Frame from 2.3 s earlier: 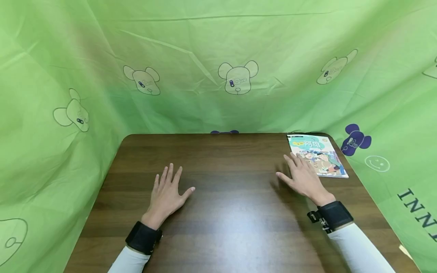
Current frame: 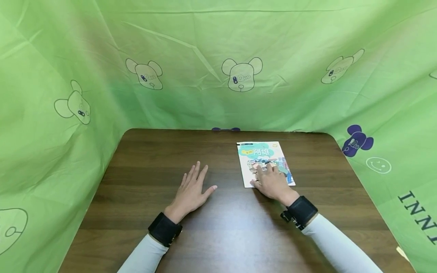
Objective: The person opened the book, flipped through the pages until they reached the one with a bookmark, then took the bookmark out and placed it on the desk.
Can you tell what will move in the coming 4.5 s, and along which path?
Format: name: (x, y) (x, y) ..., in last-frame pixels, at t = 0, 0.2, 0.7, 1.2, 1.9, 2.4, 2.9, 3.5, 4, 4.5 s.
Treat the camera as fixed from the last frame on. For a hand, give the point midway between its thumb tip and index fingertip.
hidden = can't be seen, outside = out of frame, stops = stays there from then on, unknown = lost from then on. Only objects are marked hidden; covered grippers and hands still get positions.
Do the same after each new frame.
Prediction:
illustrated children's book: (265, 164) (254, 166) (238, 172) (236, 172) (234, 172) (225, 174) (223, 176) stops
right hand: (260, 174) (249, 178) (233, 184) (251, 172) (250, 177) (241, 180) (240, 184) (246, 197) (247, 195) (246, 189)

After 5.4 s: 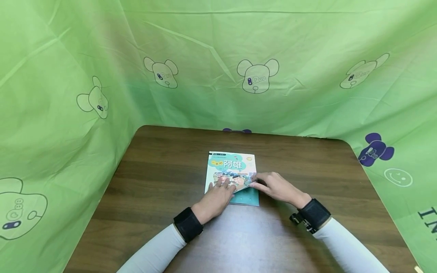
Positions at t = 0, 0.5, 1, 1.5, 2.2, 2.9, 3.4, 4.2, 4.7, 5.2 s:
illustrated children's book: (232, 177) (232, 177) (232, 178) (231, 177) (227, 176) (209, 175) stops
left hand: (239, 194) (238, 191) (237, 185) (233, 180) (210, 178) (194, 179) (199, 187) (209, 198) (213, 202) (215, 203)
right hand: (256, 185) (264, 179) (256, 186) (253, 192) stops

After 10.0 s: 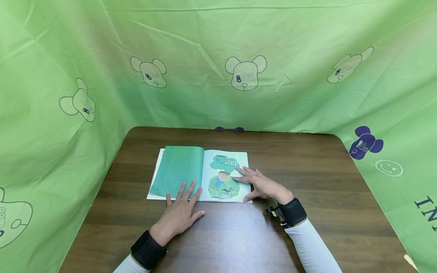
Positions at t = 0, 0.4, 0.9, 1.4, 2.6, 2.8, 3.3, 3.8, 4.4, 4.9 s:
left hand: (207, 202) (208, 201) (211, 197) (212, 193) (202, 179) (201, 179) (201, 180) (201, 190) (205, 190) (208, 193)
right hand: (243, 191) (242, 188) (240, 178) (240, 176) (243, 187) stops

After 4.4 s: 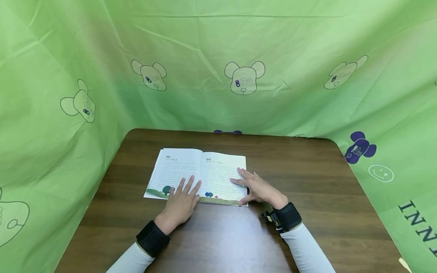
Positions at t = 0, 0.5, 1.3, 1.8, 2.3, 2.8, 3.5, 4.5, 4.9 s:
left hand: (203, 192) (206, 195) (208, 193) (210, 193) (209, 191) (205, 191) (199, 181) (193, 178) (196, 187)
right hand: (240, 194) (238, 191) (238, 185) (239, 178) (240, 173) (248, 170) (241, 190) (241, 189) unknown

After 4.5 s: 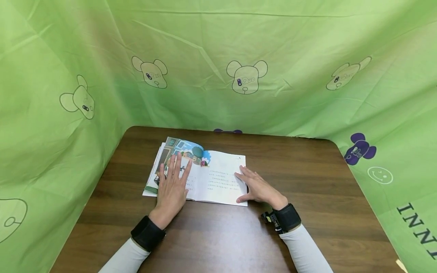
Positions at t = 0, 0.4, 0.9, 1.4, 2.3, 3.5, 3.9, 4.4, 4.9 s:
left hand: (193, 177) (196, 187) (200, 190) (202, 190) (204, 192) (206, 194) (206, 192) (205, 191) (197, 184)

